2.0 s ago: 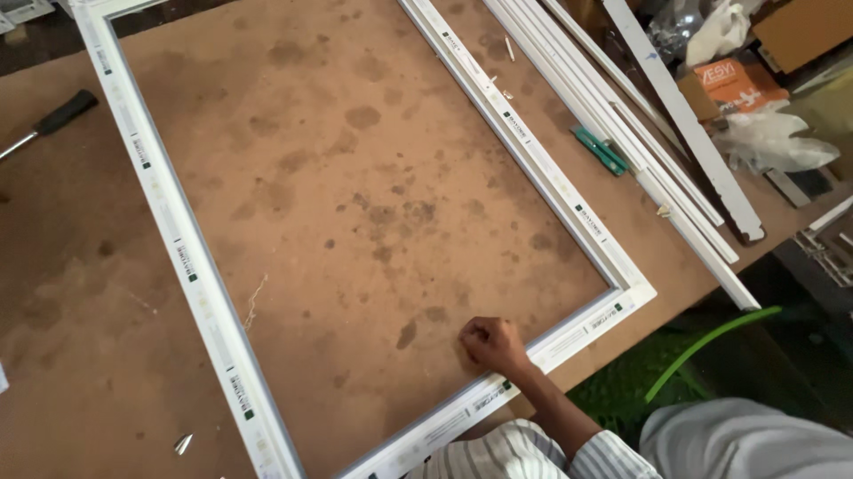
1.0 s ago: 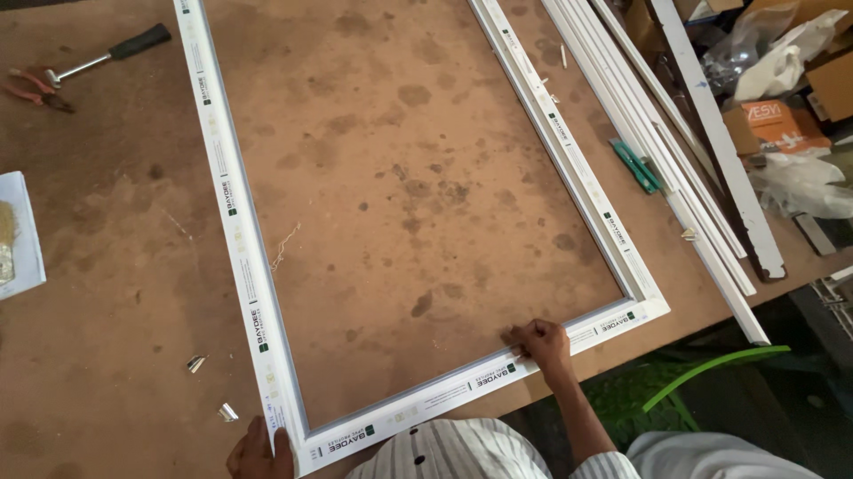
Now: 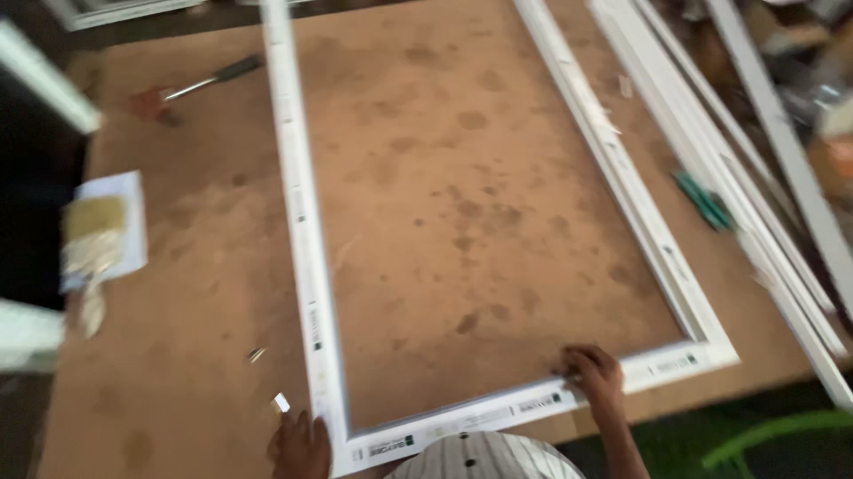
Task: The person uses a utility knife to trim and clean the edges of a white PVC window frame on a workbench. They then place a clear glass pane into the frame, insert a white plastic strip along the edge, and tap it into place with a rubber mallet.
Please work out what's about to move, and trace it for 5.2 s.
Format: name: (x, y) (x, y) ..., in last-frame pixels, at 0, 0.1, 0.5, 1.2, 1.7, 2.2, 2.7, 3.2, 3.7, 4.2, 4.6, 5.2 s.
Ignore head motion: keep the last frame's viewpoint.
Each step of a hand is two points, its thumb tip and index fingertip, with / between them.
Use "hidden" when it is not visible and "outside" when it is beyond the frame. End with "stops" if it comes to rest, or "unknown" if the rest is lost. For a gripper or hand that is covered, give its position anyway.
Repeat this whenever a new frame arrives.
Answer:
left hand: (323, 414)/(293, 400) (325, 417)/(306, 407) (339, 430)/(322, 421) (337, 410)/(321, 399) (341, 407)/(328, 395) (337, 411)/(326, 398) (335, 415)/(323, 402) (330, 409)/(320, 398) (308, 441)/(299, 426) (298, 449)/(296, 435) (309, 444)/(301, 430) (303, 425)/(297, 418)
right hand: (577, 356)/(568, 350) (584, 353)/(574, 347) (589, 348)/(580, 338) (582, 342)/(575, 332) (583, 339)/(576, 330) (583, 342)/(577, 332) (582, 358)/(576, 344) (599, 352)/(592, 341) (607, 362)/(601, 351) (629, 386)/(622, 378) (602, 380)/(597, 373) (566, 369)/(560, 359)

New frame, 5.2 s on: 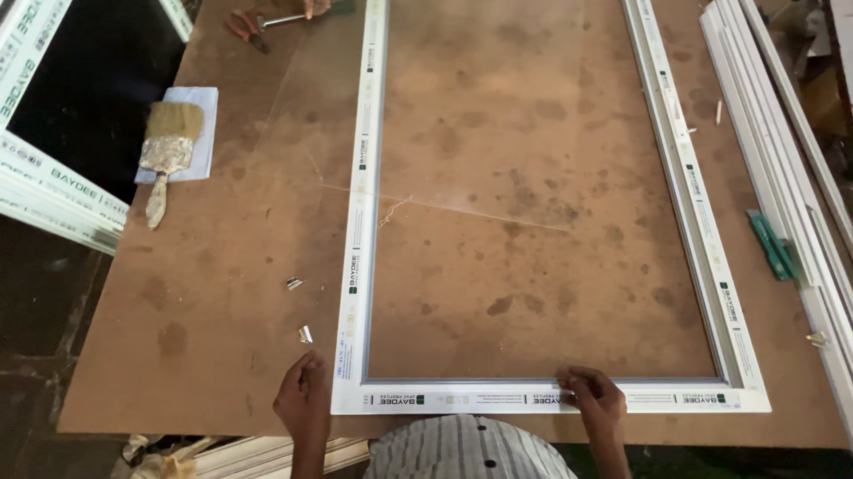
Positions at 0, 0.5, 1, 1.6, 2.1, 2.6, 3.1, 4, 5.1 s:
clear glass pane: (431, 82) (431, 82) (431, 82) (431, 82) (431, 82) (431, 82) (431, 82) (394, 111) (433, 73)
left hand: (314, 363)/(309, 355) (320, 354)/(316, 344) (323, 343)/(322, 333) (332, 312)/(329, 308) (332, 317)/(329, 312) (339, 314)/(334, 309) (308, 272)/(308, 282) (286, 202)/(292, 204) (314, 259)/(318, 259)
right hand: (576, 379)/(571, 369) (554, 372)/(549, 364) (543, 366)/(540, 358) (524, 361)/(519, 353) (515, 360)/(510, 351) (507, 360)/(504, 349) (511, 318)/(503, 319) (502, 242)/(477, 256) (520, 282)/(509, 285)

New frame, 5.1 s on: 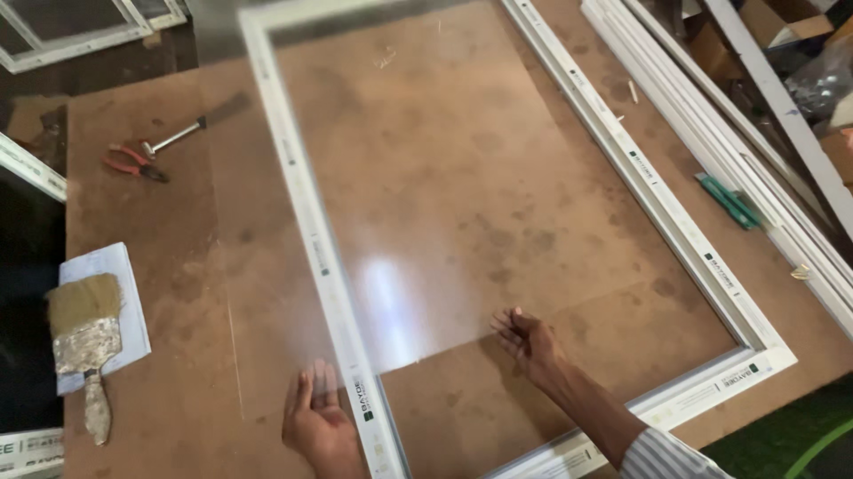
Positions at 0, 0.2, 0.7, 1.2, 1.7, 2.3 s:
clear glass pane: (380, 180) (453, 219) (714, 267) outside (701, 269) (681, 303)
left hand: (303, 379)/(306, 373) (305, 418)/(318, 408) (322, 467)/outside outside outside outside
right hand: (515, 310)/(507, 316) (532, 335)/(526, 338) (571, 372)/(560, 379) (591, 381)/(579, 389) (597, 390)/(587, 399) (638, 406)/(633, 416)

